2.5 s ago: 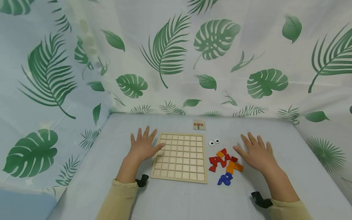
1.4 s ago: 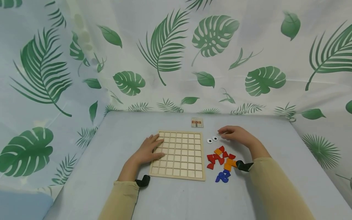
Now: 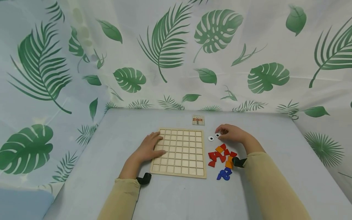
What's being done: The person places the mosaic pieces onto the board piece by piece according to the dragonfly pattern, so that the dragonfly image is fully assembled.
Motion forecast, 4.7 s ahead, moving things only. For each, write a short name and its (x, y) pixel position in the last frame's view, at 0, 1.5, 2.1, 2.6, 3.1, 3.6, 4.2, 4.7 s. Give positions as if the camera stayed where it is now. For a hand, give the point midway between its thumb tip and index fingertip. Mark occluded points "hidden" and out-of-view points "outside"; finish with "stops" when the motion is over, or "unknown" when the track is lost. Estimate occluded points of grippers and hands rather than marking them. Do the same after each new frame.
white eye tile: (218, 135) (184, 133) (174, 135) stops
right hand: (223, 135) (189, 133) (180, 136) (179, 136) (179, 136) (179, 136) (200, 129) (216, 136)

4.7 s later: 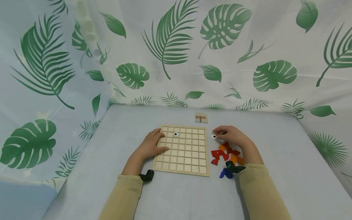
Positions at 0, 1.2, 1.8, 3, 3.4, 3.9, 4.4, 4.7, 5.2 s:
white eye tile: (214, 136) (215, 135) (216, 136) (190, 131) (183, 134) stops
right hand: (220, 135) (220, 136) (221, 137) (196, 131) (189, 134) (188, 135) (189, 135) (195, 130) (225, 133)

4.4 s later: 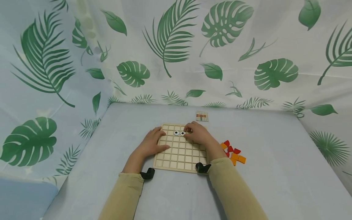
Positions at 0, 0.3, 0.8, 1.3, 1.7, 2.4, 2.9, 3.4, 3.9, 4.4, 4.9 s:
red quarter-circle tile: (237, 151) (237, 151) (237, 151) (237, 151) (237, 151) (237, 149) (238, 145) (238, 145) (238, 145) (238, 143) (221, 135)
right hand: (190, 133) (195, 129) (226, 132) (243, 145) (243, 150) (242, 149) (245, 145) (242, 146) (243, 146) (242, 144) (225, 137)

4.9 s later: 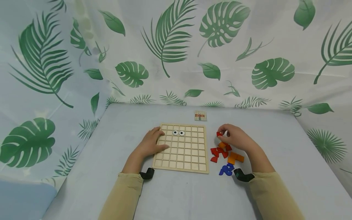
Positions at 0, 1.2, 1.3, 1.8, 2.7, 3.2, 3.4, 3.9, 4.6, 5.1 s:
red quarter-circle tile: (219, 134) (181, 137) stops
right hand: (223, 136) (186, 138) (186, 138) (186, 139) (187, 138) (205, 133) (219, 133) (233, 140) (233, 142) (233, 143)

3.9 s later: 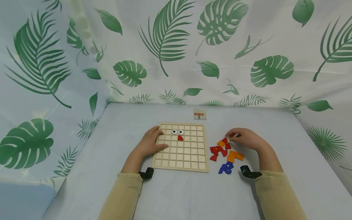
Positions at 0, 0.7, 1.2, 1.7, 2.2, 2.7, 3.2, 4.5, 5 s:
red quarter-circle tile: (225, 141) (227, 141) (226, 141) (229, 138) (231, 138) (230, 139) (231, 139) (222, 134) (198, 132)
right hand: (232, 138) (232, 140) (232, 141) (233, 140) (233, 139) (234, 140) (235, 140) (227, 136) (204, 133)

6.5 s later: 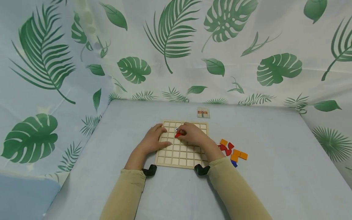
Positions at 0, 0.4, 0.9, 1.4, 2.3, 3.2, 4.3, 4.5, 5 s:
red quarter-circle tile: (230, 145) (230, 145) (230, 145) (230, 145) (231, 146) (230, 143) (231, 141) (230, 140) (212, 132)
right hand: (183, 135) (183, 135) (190, 131) (218, 131) (236, 144) (234, 144) (236, 143) (235, 142) (218, 135)

